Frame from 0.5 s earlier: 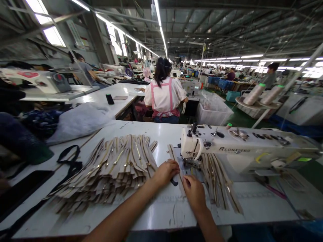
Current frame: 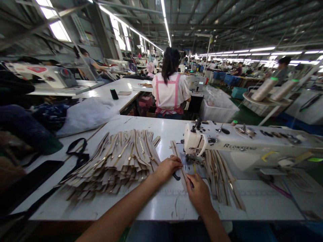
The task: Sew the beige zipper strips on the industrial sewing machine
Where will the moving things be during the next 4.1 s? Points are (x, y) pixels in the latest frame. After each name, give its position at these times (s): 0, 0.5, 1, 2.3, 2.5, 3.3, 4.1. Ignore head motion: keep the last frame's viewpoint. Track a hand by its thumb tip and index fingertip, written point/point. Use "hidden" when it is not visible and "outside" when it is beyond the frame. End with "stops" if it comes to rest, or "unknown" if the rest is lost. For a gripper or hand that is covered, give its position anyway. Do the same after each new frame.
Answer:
beige zipper strip: (181, 168) (184, 163) (186, 161) (187, 162) (187, 162) (190, 168) (190, 167)
left hand: (182, 167)/(185, 167) (184, 158)/(186, 160) (185, 157)/(185, 160) (186, 158)/(185, 160) (186, 158)/(184, 160) (187, 171)/(192, 169) (187, 172)/(191, 171)
right hand: (189, 178)/(185, 174) (192, 171)/(187, 165) (191, 169)/(187, 164) (191, 169)/(187, 165) (191, 169)/(188, 165) (193, 175)/(191, 172) (193, 176)/(189, 176)

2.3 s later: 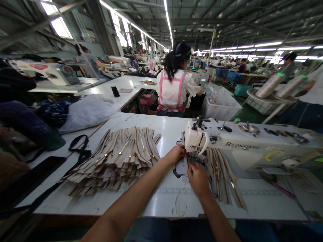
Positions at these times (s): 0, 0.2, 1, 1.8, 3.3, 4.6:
beige zipper strip: (187, 160) (187, 160) (191, 166) (190, 165) (184, 151) (194, 186)
left hand: (187, 156)/(185, 158) (187, 156)/(185, 157) (188, 169)/(193, 167) (187, 170)/(192, 169) (186, 164)/(188, 154) (192, 162)/(191, 162)
right hand: (191, 167)/(188, 163) (191, 167)/(188, 163) (193, 173)/(192, 170) (193, 174)/(190, 174) (191, 168)/(187, 164) (200, 165)/(192, 164)

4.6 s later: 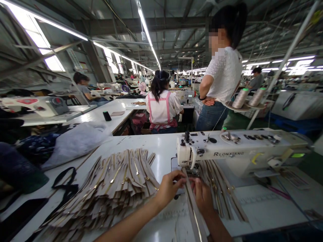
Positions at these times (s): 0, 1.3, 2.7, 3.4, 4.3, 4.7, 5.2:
beige zipper strip: (192, 205) (195, 219) (193, 219) (192, 219) (188, 201) (184, 193) (183, 187)
right hand: (195, 181)/(188, 180) (189, 185)/(185, 179) (188, 184)/(185, 181) (191, 195)/(188, 189) (187, 181)/(184, 178) stops

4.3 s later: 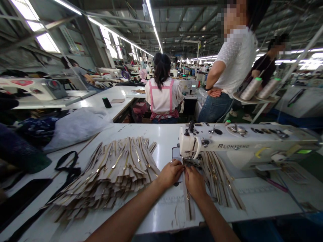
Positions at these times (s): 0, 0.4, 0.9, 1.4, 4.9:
beige zipper strip: (187, 188) (184, 181) (183, 176) (173, 174) hidden
left hand: (183, 169)/(186, 170) (183, 168)/(187, 168) (183, 168)/(186, 167) (169, 170)/(174, 168) (167, 158)/(168, 155)
right hand: (188, 170)/(185, 167) (187, 170)/(184, 166) (188, 170)/(184, 167) (182, 174)/(178, 174) (185, 178)/(182, 181)

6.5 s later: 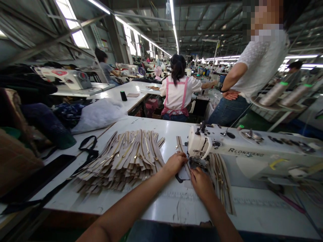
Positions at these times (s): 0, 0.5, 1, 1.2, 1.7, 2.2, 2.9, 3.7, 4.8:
beige zipper strip: (187, 167) (190, 164) (191, 165) (190, 165) (191, 165) (191, 166) (194, 170) (194, 171) (191, 165)
right hand: (194, 172)/(189, 171) (193, 173)/(190, 170) (193, 171)/(190, 168) (193, 172)/(190, 169) (193, 172)/(191, 170) (194, 172)/(190, 171) (195, 180)/(192, 178) (194, 182)/(192, 182) (193, 172)/(191, 165)

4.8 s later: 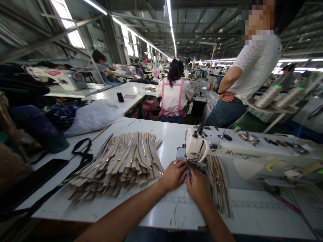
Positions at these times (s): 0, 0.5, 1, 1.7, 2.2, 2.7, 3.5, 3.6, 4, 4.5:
beige zipper strip: (188, 168) (188, 167) (186, 163) (174, 169) (204, 192) (192, 197) (193, 199) (192, 199) (193, 202) (194, 203)
left hand: (186, 174)/(190, 166) (186, 174)/(189, 163) (186, 173)/(188, 162) (184, 183)/(184, 184) (201, 178)/(200, 172) unknown

